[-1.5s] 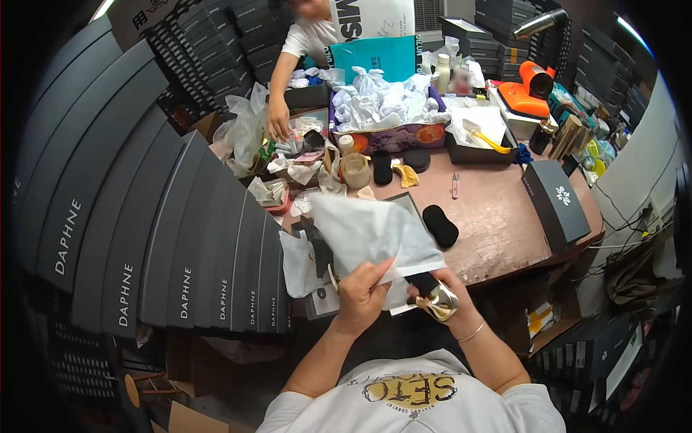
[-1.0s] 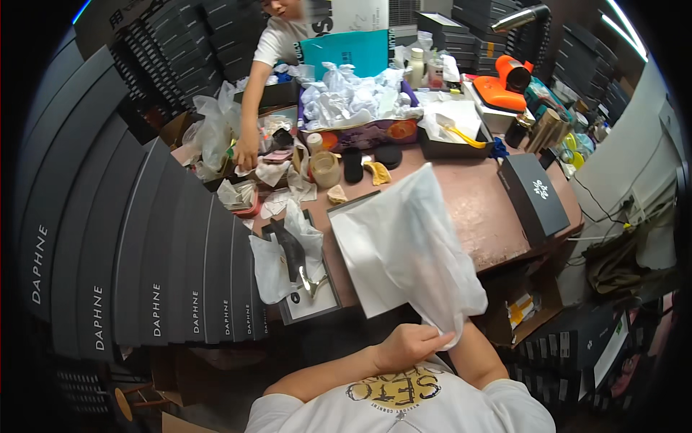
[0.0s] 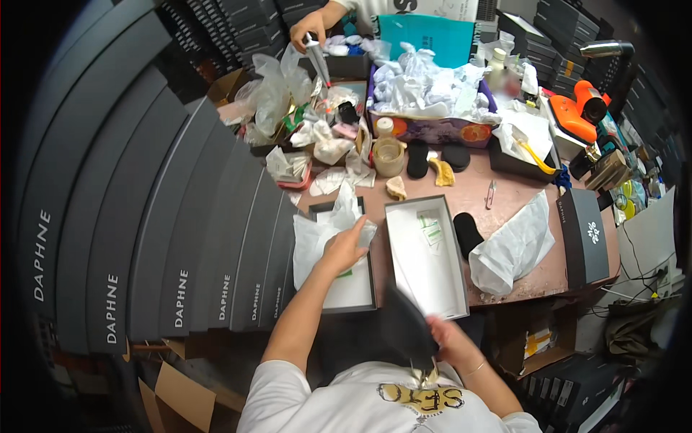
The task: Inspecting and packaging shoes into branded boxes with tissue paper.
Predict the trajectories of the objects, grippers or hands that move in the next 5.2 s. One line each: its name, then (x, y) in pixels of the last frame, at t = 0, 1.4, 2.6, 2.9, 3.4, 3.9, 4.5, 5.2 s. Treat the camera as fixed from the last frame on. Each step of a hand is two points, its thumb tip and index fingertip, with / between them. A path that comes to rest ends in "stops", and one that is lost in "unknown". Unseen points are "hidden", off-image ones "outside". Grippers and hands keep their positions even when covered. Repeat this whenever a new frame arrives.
black pointed shoe with gold heel: (411, 330) (410, 303) hidden hidden hidden hidden hidden hidden
white translucent shoe bag: (328, 233) (370, 235) (386, 286) (329, 254) (458, 271) (434, 227) (403, 285) (399, 281)
white cardboard divider: (411, 260) (411, 260) (411, 260) (411, 260) hidden hidden (405, 236) (415, 245)
left hand: (361, 245)/(361, 220) (365, 286)/(382, 259) (337, 305)/(359, 284) (346, 287)/(331, 263) (412, 281)/(424, 270) (404, 237)/(407, 226) (408, 249)/(419, 243) (460, 246)/(460, 240)
right hand: (432, 331)/(421, 318) (444, 305)/(420, 286) (399, 288)/(396, 254) (434, 321)/(395, 312) (499, 306)/(504, 277) (487, 284)/(500, 247) (392, 321)/(399, 284) (539, 228)/(538, 222)

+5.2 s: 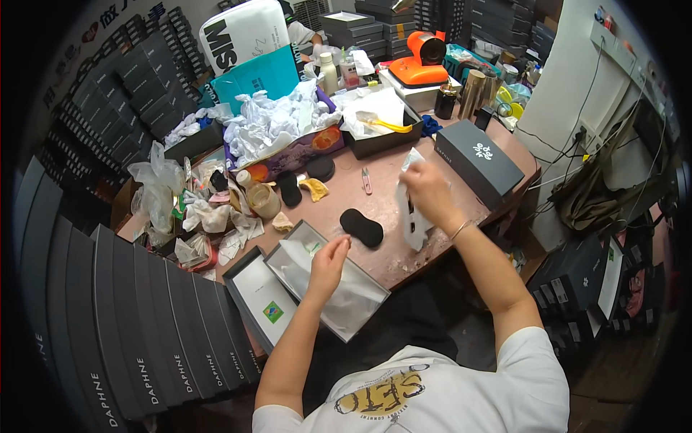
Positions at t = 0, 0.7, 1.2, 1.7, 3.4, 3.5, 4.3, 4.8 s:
white translucent shoe bag: (411, 206) (397, 261) (328, 268) (326, 261) hidden hidden hidden hidden
gray DAPHNE shoebox lid: (264, 303) (264, 303) (265, 304) (244, 291) hidden hidden hidden (479, 145)
gray shoebox base with white interior: hidden hidden hidden hidden hidden hidden (220, 308) (336, 301)
left hand: (345, 242)/(347, 237) (349, 248)/(340, 219) (302, 311)/(293, 305) (265, 332)/(265, 318) (361, 332)/(351, 312) (346, 343)/(333, 323) (289, 325)/(267, 288) (313, 298)/(309, 293)
right hand: (410, 183)/(406, 179) (449, 292)/(426, 245) (338, 271)/(326, 243) (324, 270)/(319, 252) (420, 102)/(410, 71) (196, 181)/(125, 125) unknown

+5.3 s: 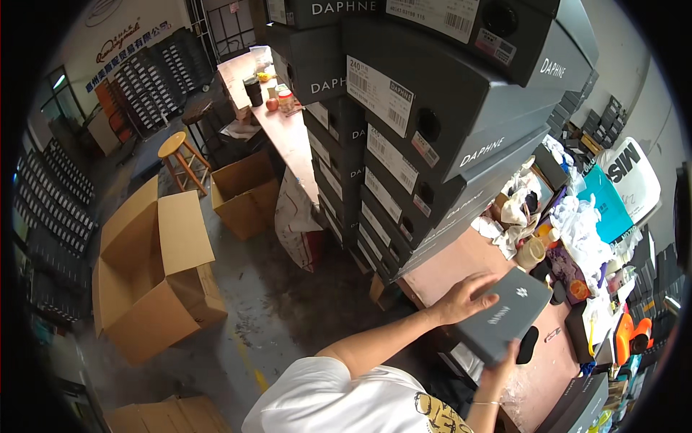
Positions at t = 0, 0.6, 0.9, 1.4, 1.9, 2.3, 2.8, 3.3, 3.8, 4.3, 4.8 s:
gray shoebox base with white interior: (481, 341) (504, 323) (526, 329) stops
gray DAPHNE shoebox lid: (504, 314) (451, 301) (458, 310) stops
white translucent shoe bag: hidden (493, 329) (493, 329) (502, 335) (485, 321) (468, 335) (472, 325) (497, 283) (465, 271) (477, 276) (477, 276)
white translucent shoe bag: hidden (554, 309) (554, 309) (554, 309) (554, 309) (554, 309) (554, 309) (554, 309) (554, 309) (535, 326) (542, 317)
left hand: (495, 304)/(493, 274) (471, 310)/(481, 290) (484, 343)/(490, 329) (479, 341)/(482, 333) (476, 290)/(483, 308) (476, 282)/(482, 292) (451, 282)/(461, 296) (467, 195)/(475, 197) (435, 301)/(422, 296) (460, 338)/(480, 292) (472, 307)/(478, 302)
right hand: (512, 341)/(509, 332) (461, 368)/(468, 362) (503, 346)/(512, 339) (520, 336)/(517, 326) (508, 325)/(497, 317) (514, 345)/(515, 332) (478, 368)/(494, 349) (496, 387)/(511, 363) (510, 371)/(528, 364) (492, 336)/(516, 322) (473, 333)/(482, 332)

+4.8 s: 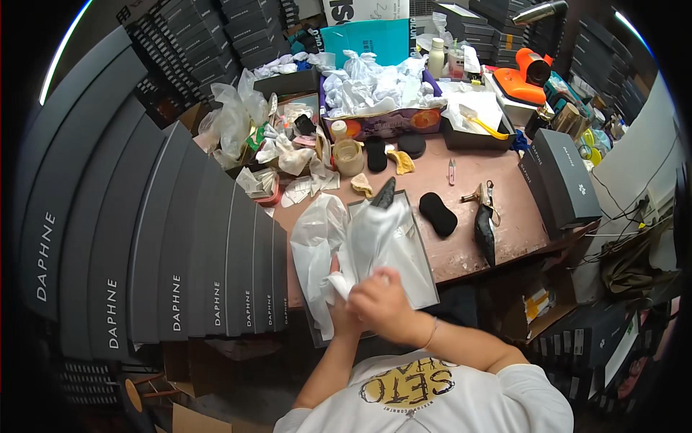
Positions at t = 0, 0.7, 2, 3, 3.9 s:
white translucent shoe bag: (373, 244) (329, 258) (397, 243) stops
black pointed shoe with gold heel: (484, 224) (484, 224) (420, 263) (398, 269) (386, 256)
black pointed shoe with gold heel: (376, 216) (403, 245) (379, 279) (357, 282) (364, 289)
black peanut-shaped sponge: (438, 214) (438, 214) (438, 214) (438, 214) (386, 224)
left hand: (338, 280)/(345, 262) (256, 266)/(276, 253) (357, 278)/(368, 266) (345, 292)/(346, 275) (371, 314)/(360, 283)
right hand: (356, 302)/(360, 296) (415, 261)/(423, 233) (437, 294)/(424, 265) (418, 308)/(398, 278) (405, 258)/(386, 241)

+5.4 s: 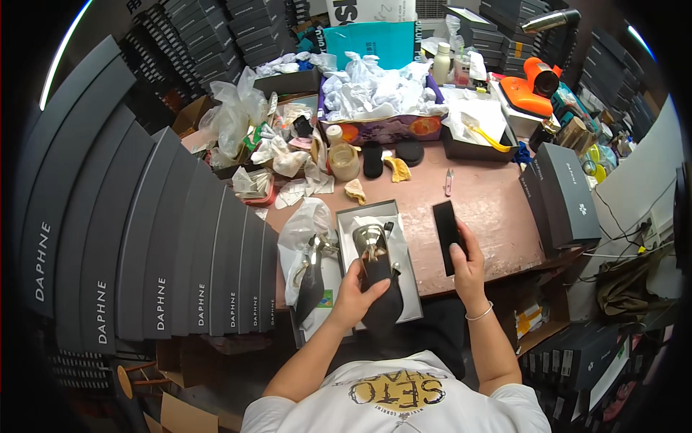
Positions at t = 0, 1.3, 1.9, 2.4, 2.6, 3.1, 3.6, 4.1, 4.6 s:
black pointed shoe with gold heel: (378, 276) (347, 298) (339, 275) (352, 301) (344, 308) (337, 284) (340, 307) (335, 318) (337, 314)
black peanut-shaped sponge: (448, 236) (448, 218) stops
crumpled white tissue wad: hidden hidden (343, 265) (355, 303) (357, 305) (371, 289) (363, 273) stops
left hand: (387, 282)/(379, 261) (356, 312)/(354, 288) (320, 270)/(354, 271) (354, 321)/(365, 305) (348, 329)/(359, 307) (341, 294)/(351, 282) (317, 279)/(330, 267) (322, 286)/(321, 272) (327, 280)/(327, 265)
right hand: (448, 250)/(446, 227) (421, 234)/(426, 206) (377, 321)/(372, 310) (364, 310)/(356, 294) (364, 303)/(356, 287) (358, 295)/(354, 273) (328, 320)/(335, 307) (322, 342)/(338, 326) (326, 341)/(336, 314)

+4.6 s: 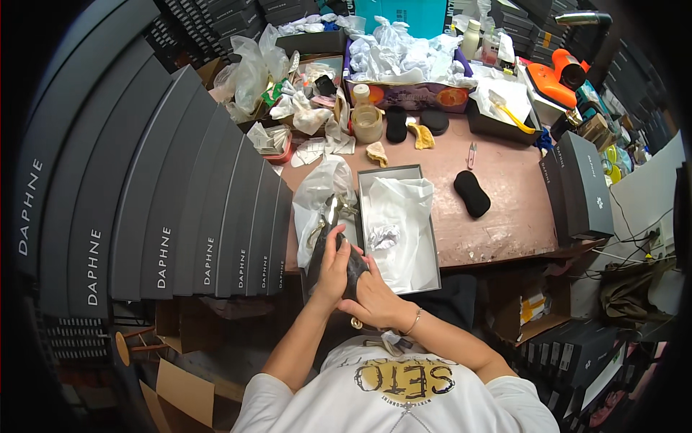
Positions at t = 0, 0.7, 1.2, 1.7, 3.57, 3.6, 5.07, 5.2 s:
black pointed shoe with gold heel: (357, 277) (366, 275) (354, 282) (359, 291) (368, 247) (364, 240) (399, 220) (399, 220)
crumpled white tissue wad: (384, 237) (384, 237) (384, 237) (384, 237) (372, 240) (368, 238) hidden hidden
left hand: (347, 241)/(348, 226) (356, 235)/(361, 220) (340, 244)/(345, 235) (352, 260)/(351, 245) (379, 271)/(379, 249) (377, 269)/(379, 247) (334, 262)/(311, 237) (335, 254)/(317, 228)
right hand: (341, 307)/(352, 278) (370, 294)/(373, 280) (333, 282)/(349, 268) (364, 307)/(362, 288) (379, 255)/(384, 232) (376, 254)/(387, 220) (428, 285)/(435, 279) (411, 291)/(417, 282)

